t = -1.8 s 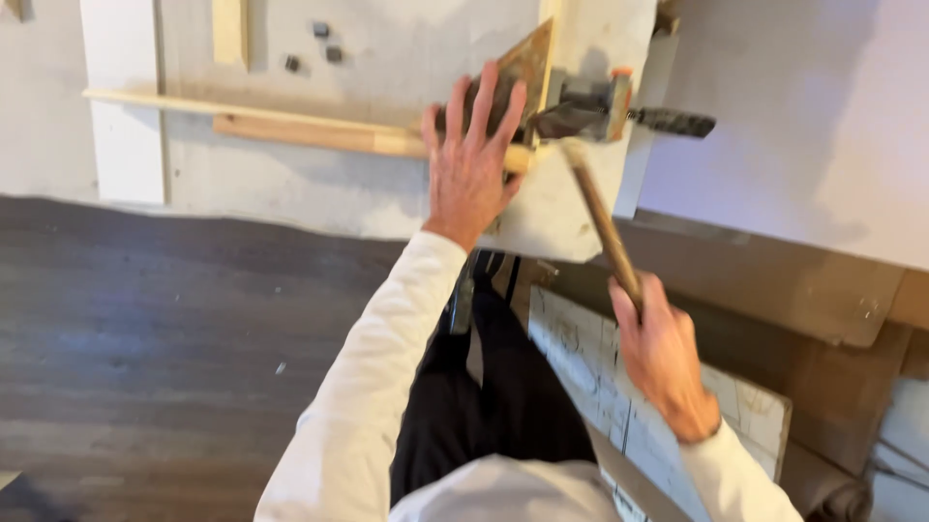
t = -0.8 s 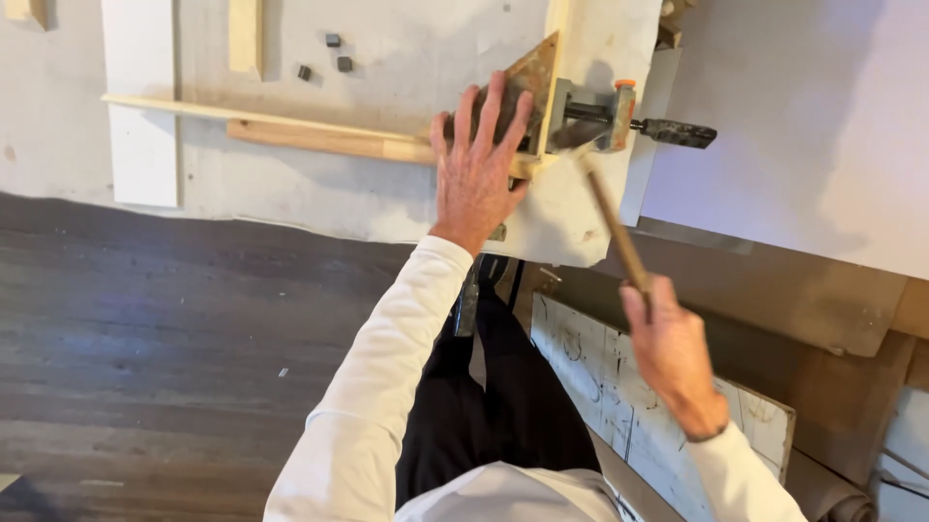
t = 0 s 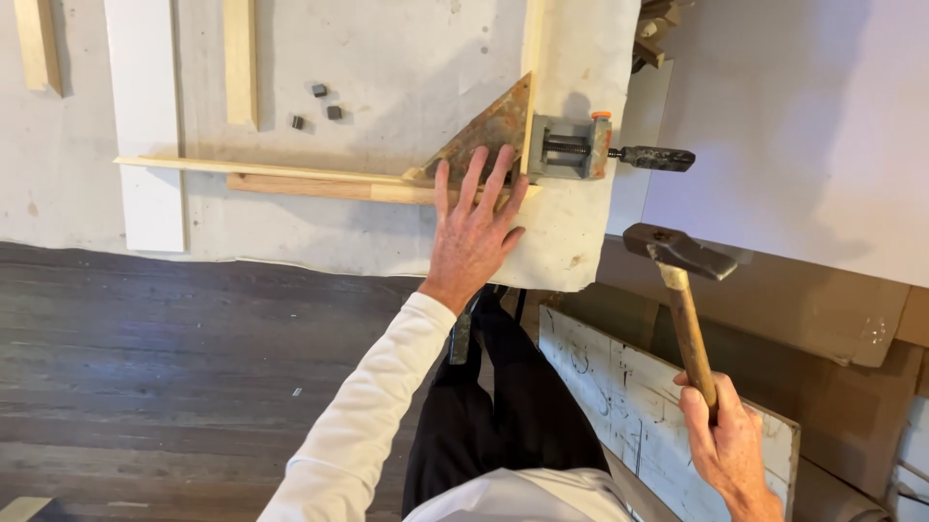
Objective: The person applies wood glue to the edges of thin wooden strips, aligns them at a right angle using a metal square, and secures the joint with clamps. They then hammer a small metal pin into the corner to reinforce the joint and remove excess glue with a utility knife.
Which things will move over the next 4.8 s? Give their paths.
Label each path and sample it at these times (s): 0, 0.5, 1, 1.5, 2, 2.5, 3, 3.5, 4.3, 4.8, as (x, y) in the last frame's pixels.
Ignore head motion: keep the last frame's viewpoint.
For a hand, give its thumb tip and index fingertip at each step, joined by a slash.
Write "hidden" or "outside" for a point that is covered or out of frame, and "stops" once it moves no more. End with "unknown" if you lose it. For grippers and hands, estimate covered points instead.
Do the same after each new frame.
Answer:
hammer with wooden handle: (685, 316) (334, 279) (285, 228) (314, 232) stops
rusty triangular metal square: (489, 136) (489, 136) (489, 136) (489, 136) (489, 136) (489, 136) (489, 136) (489, 136) (489, 136) (508, 123)
left hand: (520, 231)/(523, 177) (427, 393)/(418, 401) (431, 343)/(407, 361) (497, 306)/(477, 332) (499, 320)/(472, 336) (482, 315)/(469, 325) (460, 334)/(481, 338) (486, 345)/(454, 335) (445, 335)/(485, 333) (507, 177)/(488, 117)
right hand: (693, 392)/(680, 387) (404, 313)/(395, 279) (357, 279)/(342, 255) (624, 189)/(646, 193) (650, 164)/(655, 163) (636, 187)/(645, 160) (678, 160)/(665, 167) (696, 119)/(660, 195) (652, 187)/(669, 140) (675, 171)/(675, 153)

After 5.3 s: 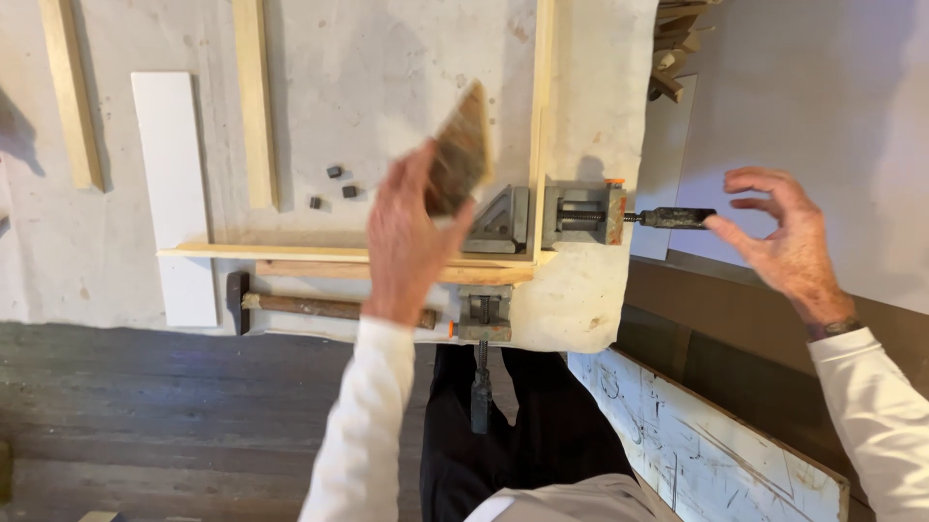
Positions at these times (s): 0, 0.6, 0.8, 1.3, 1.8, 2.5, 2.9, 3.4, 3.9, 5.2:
L-shaped joined wooden strips: (472, 262) (503, 260) (501, 258) outside hidden hidden hidden hidden hidden outside
left hand: (472, 202)/(430, 141) (480, 258)/(455, 245) (487, 277)/(454, 246) (243, 321)/(274, 249) unknown
right hand: (710, 219)/(730, 185) (553, 121)/(571, 115) (543, 131)/(566, 109) outside unknown

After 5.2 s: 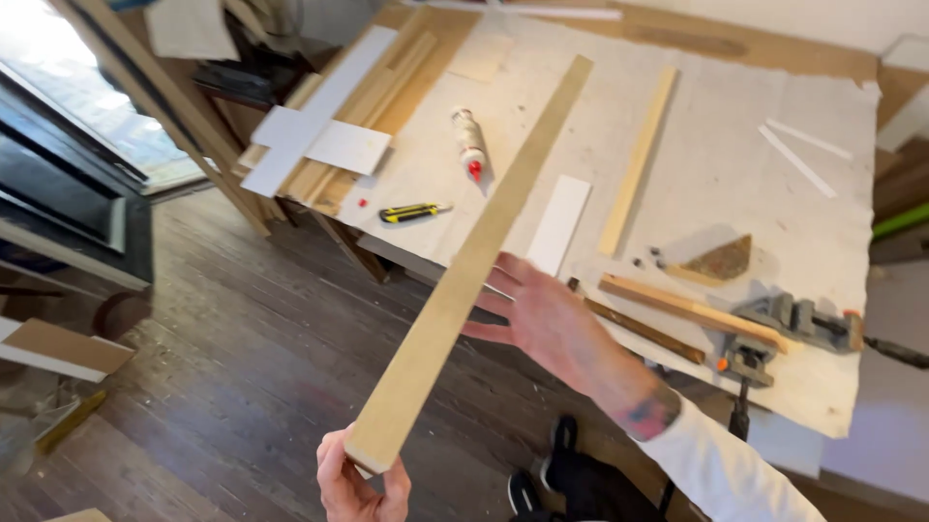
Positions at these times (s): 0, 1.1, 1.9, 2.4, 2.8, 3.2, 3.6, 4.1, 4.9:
L-shaped joined wooden strips: (472, 268) (501, 184) (520, 181) stops
yellow and black utility knife: (412, 212) (412, 212) (412, 212) (575, 281) (805, 379) (915, 402) (869, 377) (826, 357) (829, 372)
left hand: (388, 448)/(344, 434) (455, 297)/(442, 291) (417, 228)/(413, 200) unknown
right hand: (523, 273)/(465, 251) (488, 199)/(490, 211) (578, 363)/(583, 353) (655, 324)/(648, 327) (814, 364)/(814, 348) (878, 379)/(891, 383) (838, 358)/(851, 353) (809, 346)/(815, 329) (802, 359)/(802, 339)

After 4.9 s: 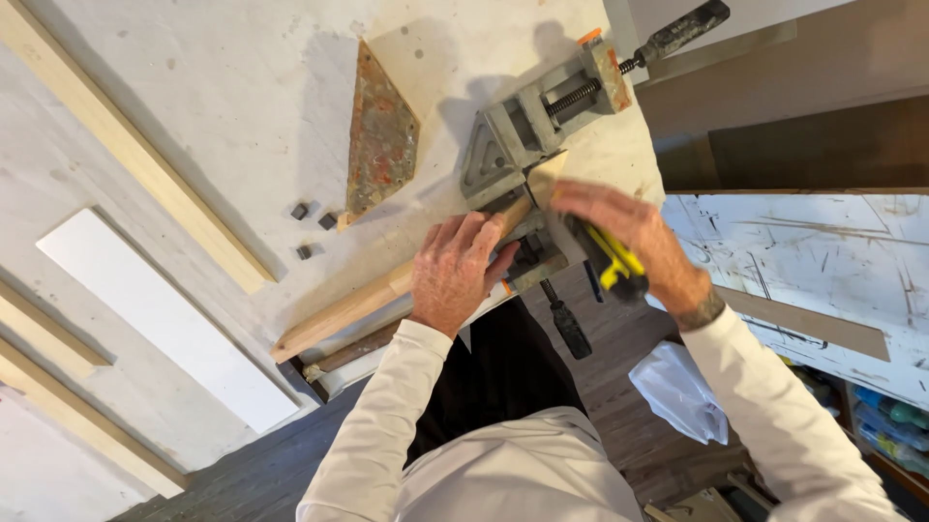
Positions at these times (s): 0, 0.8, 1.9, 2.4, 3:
yellow and black utility knife: (602, 246) (605, 250) (643, 235) (527, 314) outside
left hand: (514, 244)/(500, 222) (513, 245)/(499, 222) (516, 248)/(500, 210) (426, 395)/(418, 404) outside
right hand: (564, 241)/(545, 207) (571, 235)/(553, 209) (582, 246)/(576, 218) (484, 359)/(465, 336) outside

